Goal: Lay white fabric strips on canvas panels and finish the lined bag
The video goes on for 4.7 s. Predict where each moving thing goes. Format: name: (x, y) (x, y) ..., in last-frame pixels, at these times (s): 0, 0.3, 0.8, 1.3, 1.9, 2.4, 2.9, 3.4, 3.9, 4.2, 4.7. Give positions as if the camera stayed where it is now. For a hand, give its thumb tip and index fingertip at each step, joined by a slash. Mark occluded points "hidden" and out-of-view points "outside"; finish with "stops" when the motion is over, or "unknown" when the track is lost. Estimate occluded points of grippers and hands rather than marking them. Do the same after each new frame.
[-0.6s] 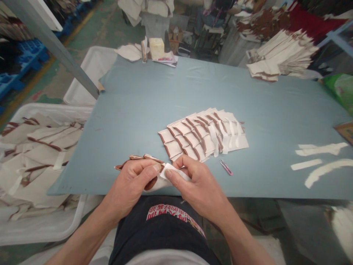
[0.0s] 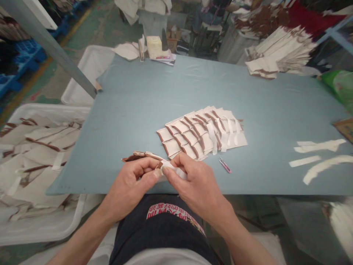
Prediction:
cream canvas bag with brown lining and white strap: (156, 166) (155, 166) (149, 164) (152, 172) (150, 169) (162, 185) (164, 196) (170, 200) (171, 201) (171, 200) (172, 206)
left hand: (160, 169)/(158, 178) (161, 172)/(162, 175) (154, 174)/(162, 178) (155, 171)/(158, 174) (155, 158)/(154, 166) (162, 164)/(166, 168) (166, 178)/(157, 194) (165, 180)/(162, 189) (154, 188)/(171, 190) (154, 187)/(177, 189) (154, 193)/(161, 194)
right hand: (167, 169)/(174, 174) (165, 169)/(174, 176) (163, 168)/(171, 179) (157, 171)/(167, 175) (164, 183)/(167, 183) (199, 169)/(202, 156) (151, 195)/(163, 175) (161, 191)/(184, 187) (177, 190)/(176, 197) (173, 189)/(177, 195) (181, 199)/(178, 209)

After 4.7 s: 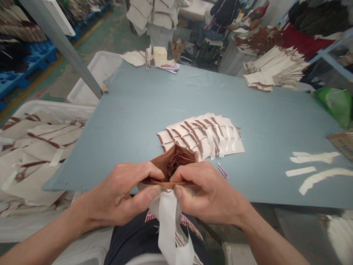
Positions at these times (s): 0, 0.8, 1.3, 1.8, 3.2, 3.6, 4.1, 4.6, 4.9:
cream canvas bag with brown lining and white strap: (171, 195) (176, 220) (172, 213) (182, 203) (185, 205) (186, 208) (174, 216) (144, 247) (159, 256)
left hand: (155, 183)/(162, 185) (165, 216)/(157, 235) (159, 201)/(160, 215) (183, 183)/(162, 204) (169, 201)/(156, 214) (181, 222)/(160, 240) (157, 240)/(124, 262) (97, 219)/(71, 220) (140, 220)/(147, 210)
right hand: (180, 189)/(176, 199) (186, 213)/(184, 224) (180, 200)/(178, 211) (183, 186)/(186, 196) (190, 202)/(185, 207) (194, 221)/(191, 219) (194, 180)/(179, 186) (186, 204)/(190, 222) (192, 232)/(206, 256)

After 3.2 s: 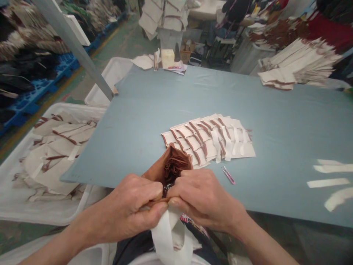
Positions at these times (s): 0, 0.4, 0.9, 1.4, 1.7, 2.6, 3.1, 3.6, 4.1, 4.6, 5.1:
cream canvas bag with brown lining and white strap: (171, 205) (170, 208) (158, 214) (120, 240) (128, 250) (143, 242) (137, 256) (127, 258) (131, 252) (148, 226) (149, 220)
left hand: (158, 200)/(143, 210) (165, 221)/(140, 236) (138, 235)/(107, 251) (79, 208)/(66, 207) (117, 213)/(127, 205) (145, 203)/(145, 221) (146, 201)/(143, 219) (147, 219)/(136, 234) (144, 206)/(135, 224) (142, 192)/(132, 213) (149, 184)/(150, 197)
right hand: (171, 202)/(172, 207) (170, 220)/(176, 220) (177, 181)/(169, 186) (164, 203)/(166, 221) (160, 230)/(168, 256) (171, 209)/(164, 215) (145, 225)/(164, 216) (152, 214)/(163, 224) (153, 212)/(156, 220) (160, 202)/(159, 207) (165, 190)/(167, 198)

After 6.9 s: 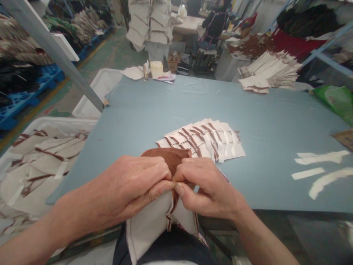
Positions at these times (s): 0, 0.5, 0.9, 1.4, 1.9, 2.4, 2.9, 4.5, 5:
cream canvas bag with brown lining and white strap: (163, 208) (148, 208) (141, 198) (128, 223) (109, 237) outside outside outside outside
left hand: (170, 183)/(155, 196) (154, 176)/(146, 185) (148, 173)/(131, 195) (141, 200)/(114, 215) (97, 185)/(82, 201) (110, 233)/(110, 241) (173, 253)/outside (205, 221)/(204, 232) (194, 244)/(209, 250)
right hand: (178, 183)/(182, 197) (159, 181)/(164, 196) (143, 180)/(161, 187) (124, 223)/(155, 193) (145, 204)/(155, 209) (114, 240)/(133, 234) (170, 255)/(187, 244) (218, 224)/(218, 227) (215, 251)/(221, 254)

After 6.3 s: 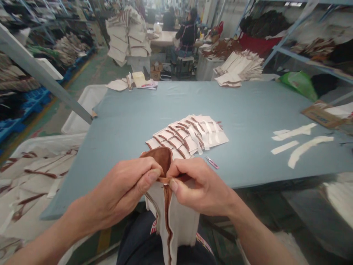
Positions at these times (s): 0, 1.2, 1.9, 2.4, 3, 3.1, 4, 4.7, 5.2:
cream canvas bag with brown lining and white strap: (171, 210) (181, 196) (185, 196) (178, 199) (167, 207) (167, 202) (170, 189) (156, 198) (161, 211)
left hand: (156, 171)/(157, 185) (186, 169)/(163, 183) (186, 173)/(160, 181) (162, 189)/(140, 207) (145, 174)/(126, 190) (144, 170)/(128, 184) (170, 151)/(159, 172) (152, 163)/(151, 184) (163, 180)/(157, 193)
right hand: (175, 184)/(178, 191) (180, 174)/(187, 184) (180, 170)/(187, 181) (197, 160)/(187, 181) (177, 196)/(187, 194) (171, 190)/(180, 187) (174, 172)/(182, 167) (169, 179)/(171, 182) (171, 189)/(178, 187)

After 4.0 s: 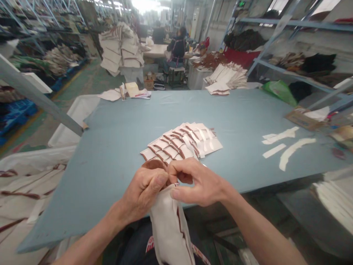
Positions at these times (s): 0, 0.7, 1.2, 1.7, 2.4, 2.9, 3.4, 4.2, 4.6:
cream canvas bag with brown lining and white strap: (168, 213) (154, 226) (160, 241) (161, 232) (164, 215) (162, 211) (159, 210) (161, 202) (162, 204)
left hand: (167, 172)/(156, 194) (149, 190)/(148, 208) (161, 205)/(155, 219) (171, 202)/(157, 211) (160, 184)/(162, 194) (158, 180)/(157, 189) (156, 177)/(158, 186) (146, 184)/(166, 182) (149, 184)/(158, 180)
right hand: (172, 193)/(180, 187) (167, 200)/(169, 204) (170, 213)/(177, 210) (173, 200)/(181, 203) (171, 189)/(175, 193) (172, 178)/(170, 184) (169, 181)/(173, 186) (164, 180)/(170, 185) (171, 188)/(173, 192)

